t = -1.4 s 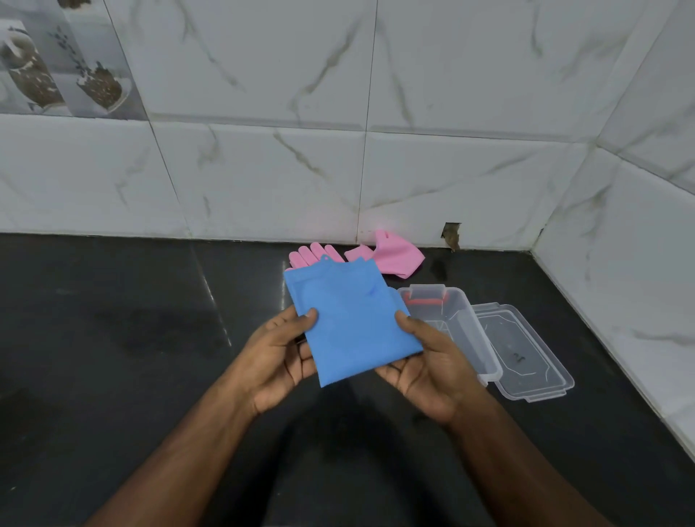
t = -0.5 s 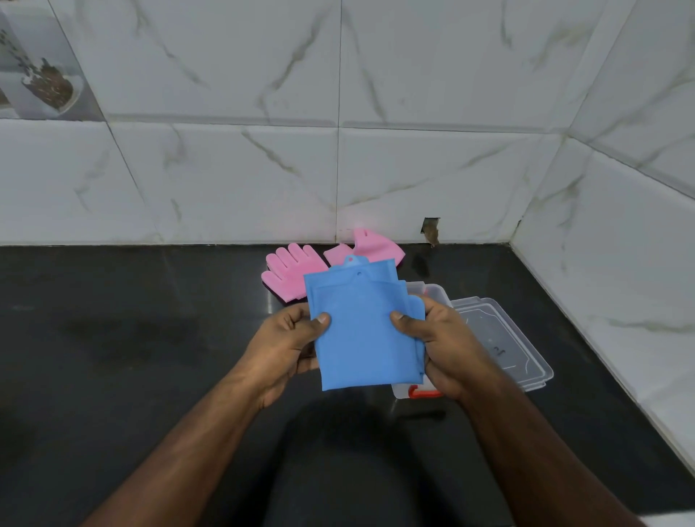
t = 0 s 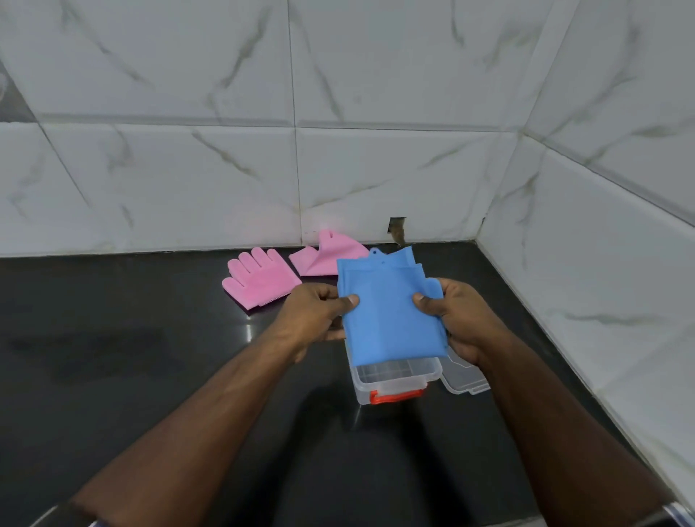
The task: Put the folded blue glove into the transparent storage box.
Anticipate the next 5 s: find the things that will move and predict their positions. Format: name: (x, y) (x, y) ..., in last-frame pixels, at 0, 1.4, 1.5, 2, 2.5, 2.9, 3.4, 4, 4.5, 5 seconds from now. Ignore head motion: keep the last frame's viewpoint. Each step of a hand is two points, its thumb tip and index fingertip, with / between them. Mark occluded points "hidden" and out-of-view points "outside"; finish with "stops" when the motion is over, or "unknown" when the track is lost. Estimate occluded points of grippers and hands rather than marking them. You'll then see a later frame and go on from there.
folded blue rubber gloves: (391, 310) (379, 348) (377, 348) (377, 351) (381, 345) (381, 342) (383, 348) (378, 323) (379, 348) (406, 349)
transparent storage box with red latches: (393, 372) (393, 372) (393, 372) (393, 372) (393, 372) (393, 372) (393, 372) (393, 372) (393, 372) (431, 341)
transparent plastic lid: (464, 375) (464, 375) (464, 375) (464, 375) (464, 375) (464, 375) (464, 375) (464, 375) (464, 375) (471, 325)
left hand: (356, 298)/(355, 301) (360, 327)/(354, 297) (361, 328)/(357, 301) (367, 341)/(359, 296) (358, 355)/(351, 335) (357, 355)/(359, 315) (367, 361)/(364, 312) (365, 368)/(363, 317) (357, 330)/(347, 303) (375, 323)/(370, 316)
right hand: (413, 296)/(407, 293) (392, 311)/(390, 304) (389, 319)/(387, 311) (394, 332)/(387, 314) (406, 369)/(391, 330) (398, 360)/(391, 321) (391, 345)/(379, 323) (368, 372)/(354, 332) (422, 314)/(411, 310) (456, 343)/(451, 345)

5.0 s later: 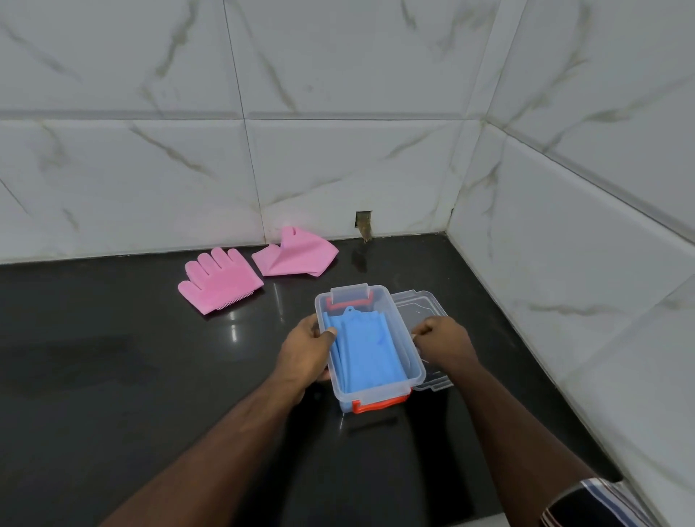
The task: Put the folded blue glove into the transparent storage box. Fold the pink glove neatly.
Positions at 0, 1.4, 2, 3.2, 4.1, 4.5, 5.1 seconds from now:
folded blue rubber gloves: (365, 350) (404, 330) (421, 325) (428, 322) stops
transparent storage box with red latches: (368, 348) (410, 329) (424, 324) (434, 322) stops
transparent plastic lid: (421, 325) (470, 331) (496, 328) stops
pink rubber glove: (298, 253) (298, 253) (298, 253) (300, 251) (293, 324) (289, 337) (289, 343)
left hand: (331, 325)/(328, 317) (374, 310)/(373, 306) (348, 331)/(343, 316) (278, 258)/(271, 248) (303, 354)/(315, 346) (299, 365)/(315, 338) (299, 379)/(309, 357)
right hand: (419, 340)/(414, 342) (495, 345)/(488, 342) (425, 274)/(422, 271) (288, 291)/(290, 285) (327, 354)/(326, 361) (317, 361)/(327, 341) (329, 368)/(342, 339)

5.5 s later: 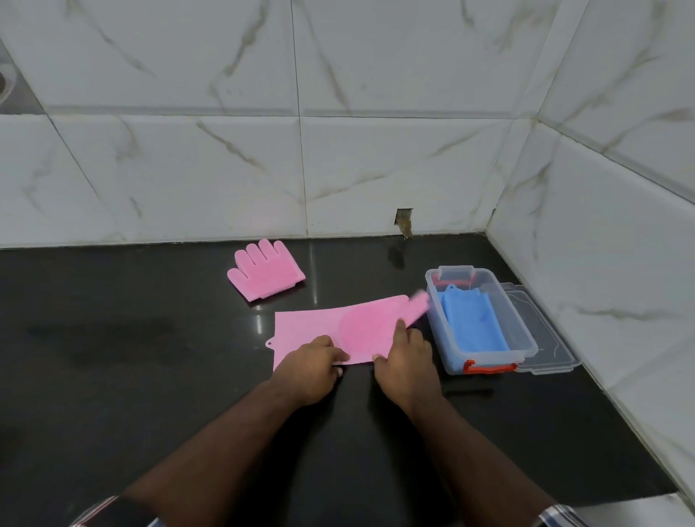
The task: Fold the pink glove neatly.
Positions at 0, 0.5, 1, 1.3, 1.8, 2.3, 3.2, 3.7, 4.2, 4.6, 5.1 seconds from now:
pink rubber glove: (345, 330) (348, 332) (351, 360) (356, 349) (352, 360) (340, 367) (328, 378) (330, 380) (330, 390) (333, 402) (333, 402)
left hand: (339, 365)/(348, 352) (306, 363)/(301, 362) (307, 349)/(324, 341) (319, 347)/(333, 340) (341, 384)/(334, 383) (300, 358)/(300, 338) (299, 406)/(294, 356) (306, 394)/(298, 348) (283, 369)/(286, 355) (256, 332)/(260, 323) (258, 284)/(245, 282)
right hand: (376, 353)/(400, 319) (365, 368)/(368, 358) (356, 363)/(363, 346) (329, 392)/(341, 372) (379, 382)/(378, 357) (387, 382)/(384, 359) (359, 398)/(354, 363) (353, 388)/(351, 349) (360, 370)/(361, 346) (353, 344)/(351, 336) (311, 290)/(314, 278)

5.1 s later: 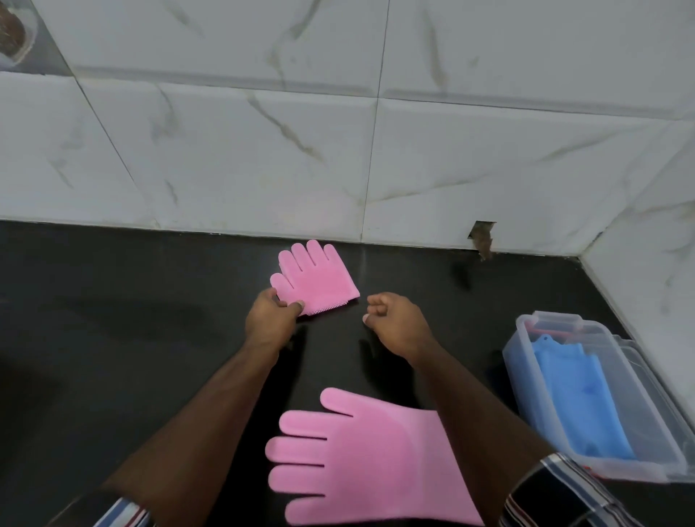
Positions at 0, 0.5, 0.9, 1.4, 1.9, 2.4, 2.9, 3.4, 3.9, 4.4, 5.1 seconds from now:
pink rubber glove: (315, 279) (328, 291) (400, 347) (409, 372) (412, 349) (407, 339) (392, 406) (394, 457) (399, 458) (396, 474) (380, 465)
left hand: (303, 303)/(288, 296) (311, 295)/(310, 293) (328, 330)/(323, 322) (349, 314)/(362, 301) (369, 289)/(382, 272) (345, 284)/(348, 285) (324, 382)/(334, 375) (318, 499)/(325, 492) (260, 446)/(264, 434) (265, 449)/(274, 443) (265, 449)/(269, 456)
right hand: (366, 320)/(370, 302) (347, 302)/(349, 297) (417, 291)/(426, 278) (443, 391)/(451, 370) (460, 343)/(457, 324) (465, 327)/(456, 310) (474, 419)/(456, 410) (470, 501)/(452, 483) (344, 506)/(337, 476) (317, 519)/(312, 516) (421, 431)/(422, 402)

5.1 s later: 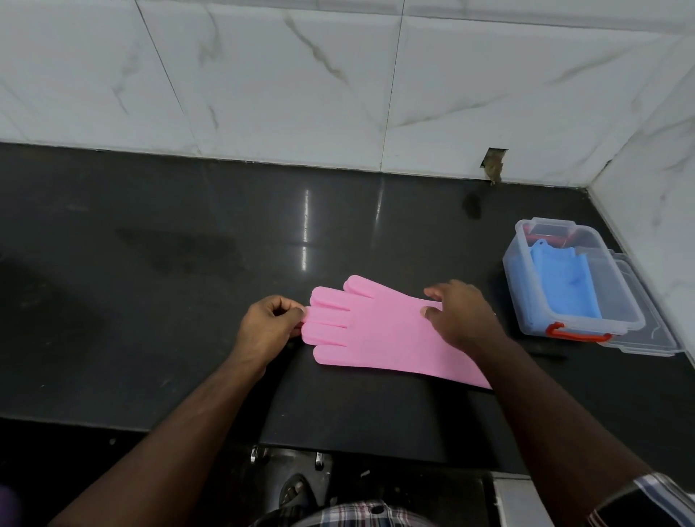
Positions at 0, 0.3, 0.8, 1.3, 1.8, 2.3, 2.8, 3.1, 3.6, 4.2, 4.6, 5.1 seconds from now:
pink rubber glove: (391, 340) (391, 340) (391, 340) (395, 326) (400, 326) (398, 326) (384, 311) (382, 315) (393, 316) (393, 316) (393, 316) (400, 316)
pink rubber glove: (391, 330) (390, 330) (390, 330) (392, 319) (398, 319) (397, 318) (383, 306) (382, 310) (394, 312) (394, 312) (394, 312) (401, 313)
left hand: (300, 312)/(303, 317) (298, 315)/(300, 319) (300, 317)/(301, 320) (297, 318)/(299, 321) (317, 285)/(318, 282) (312, 291)/(307, 300) (306, 266)/(302, 269) (314, 269)/(315, 260) (350, 332)/(364, 275) (346, 336)/(359, 273) (372, 340)/(387, 278) (369, 345)/(389, 278)
right hand: (426, 307)/(428, 290) (425, 302)/(428, 297) (420, 307)/(423, 299) (424, 283)/(414, 273) (369, 337)/(367, 312) (364, 347)/(362, 322) (382, 335)/(376, 310) (444, 315)/(440, 300) (426, 341)/(423, 292) (435, 347)/(437, 293) (459, 330)/(480, 319) (461, 321)/(478, 320)

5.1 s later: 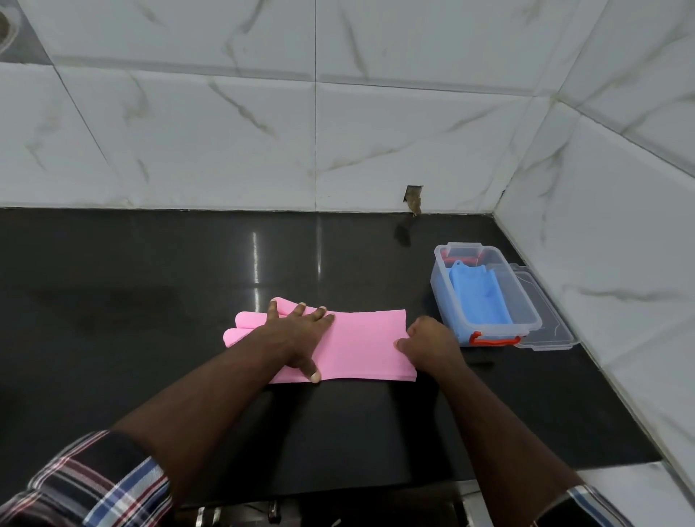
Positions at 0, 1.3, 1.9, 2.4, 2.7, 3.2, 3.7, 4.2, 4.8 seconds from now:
pink rubber glove: (338, 346) (357, 341) (354, 340) (339, 340) (316, 344) (295, 344) (292, 328) stops
pink rubber glove: (338, 342) (357, 338) (354, 337) (338, 337) (316, 340) (295, 341) (292, 325) stops
left hand: (315, 378)/(329, 310) (334, 365)/(344, 311) (334, 364)/(344, 310) (332, 357)/(333, 306) (245, 332)/(241, 324) (249, 338)/(252, 336) (249, 339)/(254, 335) (248, 342)/(247, 345) (242, 320)/(248, 345)
right hand: (398, 342)/(413, 340) (406, 332)/(411, 311) (391, 320)/(389, 280) (355, 316)/(348, 272) (352, 314)/(346, 271) (323, 315)/(305, 280) (265, 356)/(262, 350) (250, 350)/(254, 336) (239, 353)/(246, 330)

